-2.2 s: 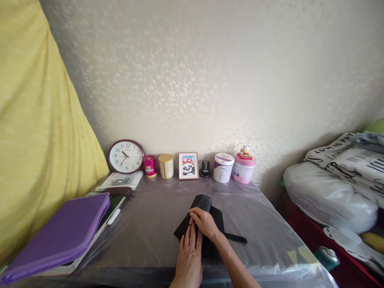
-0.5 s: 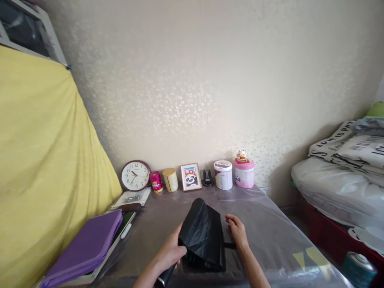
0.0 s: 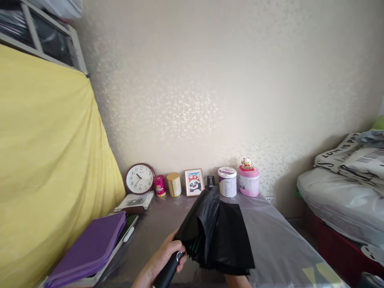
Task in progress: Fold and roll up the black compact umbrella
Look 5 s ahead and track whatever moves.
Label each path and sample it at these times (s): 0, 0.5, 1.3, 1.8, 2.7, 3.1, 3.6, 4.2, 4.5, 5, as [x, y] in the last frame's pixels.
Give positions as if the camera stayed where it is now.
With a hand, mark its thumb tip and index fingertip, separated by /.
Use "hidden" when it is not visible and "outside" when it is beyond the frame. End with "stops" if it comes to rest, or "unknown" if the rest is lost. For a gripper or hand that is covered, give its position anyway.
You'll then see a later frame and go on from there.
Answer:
black compact umbrella: [211, 230] [203, 238] [209, 246] [208, 245] [207, 246] [209, 244] [208, 246] [209, 248] [210, 247] [205, 245]
left hand: [183, 247]/[190, 238] [192, 265]/[186, 235] [193, 277]/[194, 239] [195, 278]/[194, 241] [194, 272]/[196, 249] outside/[203, 251] outside/[199, 247] outside/[197, 245] outside/[197, 245] outside/[198, 248]

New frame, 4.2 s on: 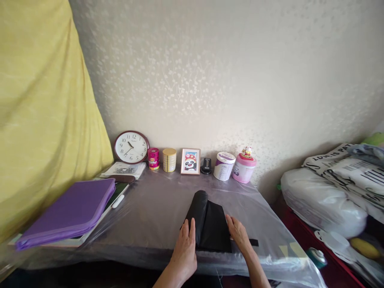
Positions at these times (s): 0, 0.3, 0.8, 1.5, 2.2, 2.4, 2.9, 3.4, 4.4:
left hand: [187, 256]/[193, 220] [187, 256]/[192, 220] [187, 260]/[193, 222] [188, 246]/[188, 227] [191, 249]/[194, 221] [191, 250]/[193, 221] [189, 249]/[193, 220] [189, 244]/[193, 218] [186, 256]/[192, 221]

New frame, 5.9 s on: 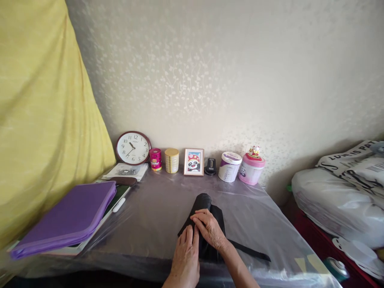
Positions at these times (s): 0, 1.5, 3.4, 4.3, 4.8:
left hand: [191, 260]/[197, 227] [181, 244]/[181, 210] [182, 255]/[183, 222] [180, 256]/[182, 230] [189, 249]/[190, 226]
right hand: [195, 218]/[190, 219] [219, 213]/[216, 210] unknown

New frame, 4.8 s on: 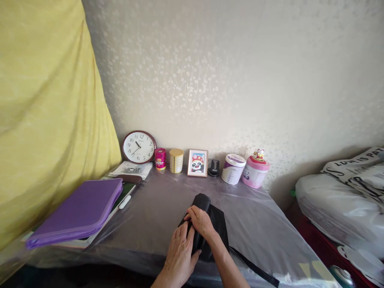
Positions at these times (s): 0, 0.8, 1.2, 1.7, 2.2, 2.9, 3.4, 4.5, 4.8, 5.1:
left hand: [193, 248]/[195, 226] [185, 253]/[190, 226] [184, 258]/[190, 225] [183, 259]/[189, 225] [180, 262]/[187, 226] [184, 255]/[184, 230] [193, 240]/[194, 227] [189, 245]/[191, 223] [190, 244]/[190, 222] [191, 248]/[190, 222]
right hand: [190, 209]/[186, 216] [194, 200]/[191, 205] [221, 201]/[218, 199] [218, 219]/[218, 221] [198, 206]/[197, 205] [190, 207]/[187, 211] [187, 211]/[184, 218] [199, 196]/[196, 195] [224, 204]/[220, 204] [221, 213]/[217, 215]

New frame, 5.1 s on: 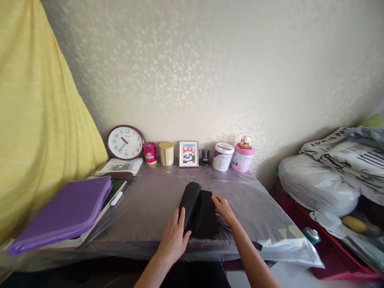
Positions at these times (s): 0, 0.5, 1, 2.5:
left hand: [186, 230]/[183, 208] [178, 238]/[182, 209] [178, 240]/[182, 211] [176, 237]/[178, 214]
right hand: [212, 197]/[209, 200] [201, 196]/[200, 197] [189, 191]/[191, 185] [189, 186]/[186, 184]

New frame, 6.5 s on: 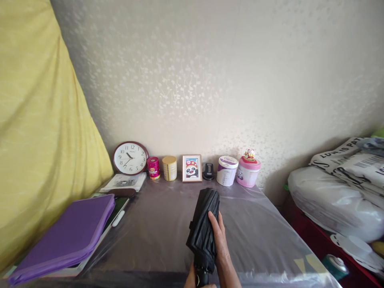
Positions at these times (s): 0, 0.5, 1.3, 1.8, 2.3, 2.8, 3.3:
black compact umbrella: [204, 230] [205, 233] [204, 239] [203, 237] [203, 237] [202, 237] [203, 232]
right hand: [211, 213]/[213, 206] [209, 216]/[211, 209] [206, 217]/[206, 214] [202, 220]/[208, 211] [206, 219]/[201, 218] [204, 220]/[202, 217] [200, 221]/[203, 217]

